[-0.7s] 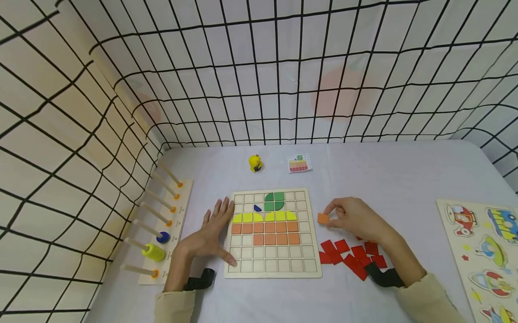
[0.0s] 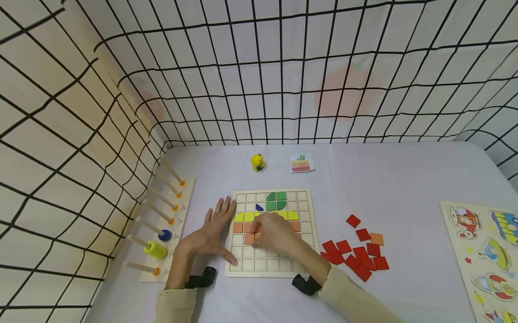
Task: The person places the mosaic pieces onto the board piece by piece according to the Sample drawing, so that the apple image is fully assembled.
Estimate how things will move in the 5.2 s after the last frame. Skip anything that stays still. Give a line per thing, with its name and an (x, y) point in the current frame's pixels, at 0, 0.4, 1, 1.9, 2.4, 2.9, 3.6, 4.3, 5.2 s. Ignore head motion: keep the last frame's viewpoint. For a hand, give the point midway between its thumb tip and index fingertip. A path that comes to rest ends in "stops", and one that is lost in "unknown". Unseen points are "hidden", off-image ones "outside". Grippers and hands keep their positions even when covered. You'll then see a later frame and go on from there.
orange square tile: (377, 239) (377, 239) (377, 239) (377, 239) (370, 238) (366, 225) (296, 228) (237, 240) (239, 235)
right hand: (256, 240) (254, 241) (263, 234) (382, 234) (372, 236) (370, 224) (304, 227) (245, 241) (249, 235)

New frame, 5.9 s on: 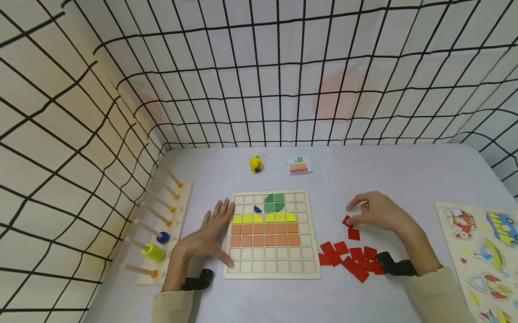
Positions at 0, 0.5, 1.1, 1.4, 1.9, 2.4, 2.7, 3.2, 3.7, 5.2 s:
red square tile: (347, 221) (344, 215) (316, 222) (296, 242) stops
red square tile: (354, 234) (354, 234) (354, 234) (354, 234) (354, 234) (354, 234) (354, 234) (354, 233) (343, 227) (284, 245)
right hand: (346, 217) (348, 217) (322, 224) (303, 242) (301, 245) (300, 245) (320, 228) (351, 233) (347, 228) (290, 244)

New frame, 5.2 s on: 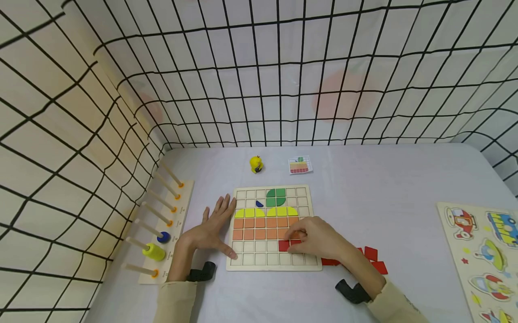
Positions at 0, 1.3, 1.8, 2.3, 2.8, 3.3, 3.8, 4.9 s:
red square tile: hidden (338, 225) (336, 226) (334, 223) (326, 220) (274, 247) stops
right hand: (290, 244) (338, 228) (341, 227) (337, 225) (328, 223) (281, 247) (277, 246) (342, 253)

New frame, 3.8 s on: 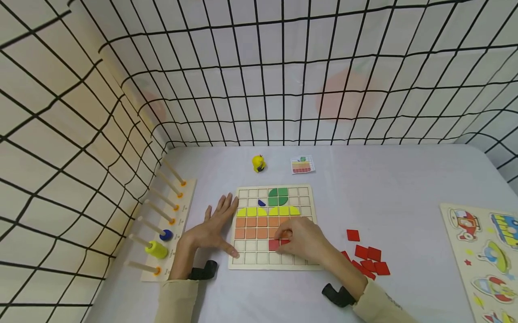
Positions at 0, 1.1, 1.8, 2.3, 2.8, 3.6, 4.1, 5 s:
red square tile: (345, 256) (345, 256) (333, 236) (332, 230) (277, 241) (262, 244) stops
right hand: (279, 246) (345, 253) (341, 238) (338, 233) (286, 242) (268, 246) (267, 245) (270, 237)

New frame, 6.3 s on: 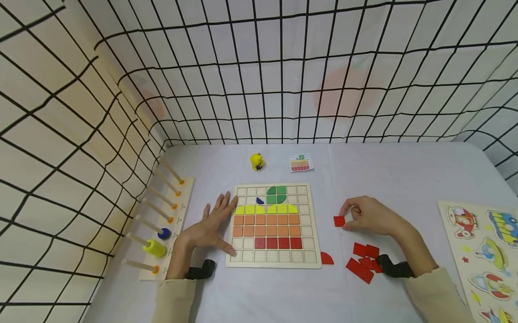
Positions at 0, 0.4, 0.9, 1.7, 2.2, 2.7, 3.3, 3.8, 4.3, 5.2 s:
red square tile: (339, 221) (296, 223) (253, 242) (249, 242) stops
red square tile: (359, 249) (359, 249) (359, 249) (359, 249) (359, 249) (359, 249) (359, 249) (359, 249) (355, 243) (338, 232)
right hand: (342, 221) (300, 225) (260, 243) (254, 243) (252, 242) (252, 242) (324, 224) (359, 243) (355, 242) (347, 233)

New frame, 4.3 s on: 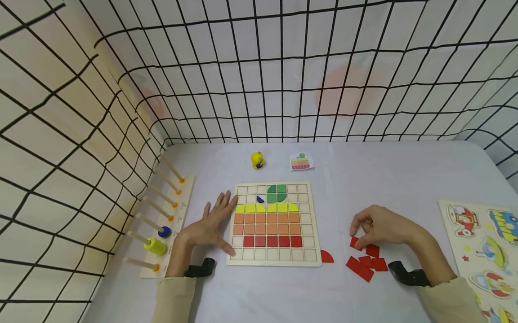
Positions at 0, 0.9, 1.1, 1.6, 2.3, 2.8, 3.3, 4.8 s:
red square tile: (355, 242) (338, 231) (333, 232) (332, 230) (330, 228) (316, 220) (241, 241) (237, 241)
right hand: (355, 240) (347, 232) (343, 231) (338, 229) (335, 229) (320, 222) (249, 240) (286, 228)

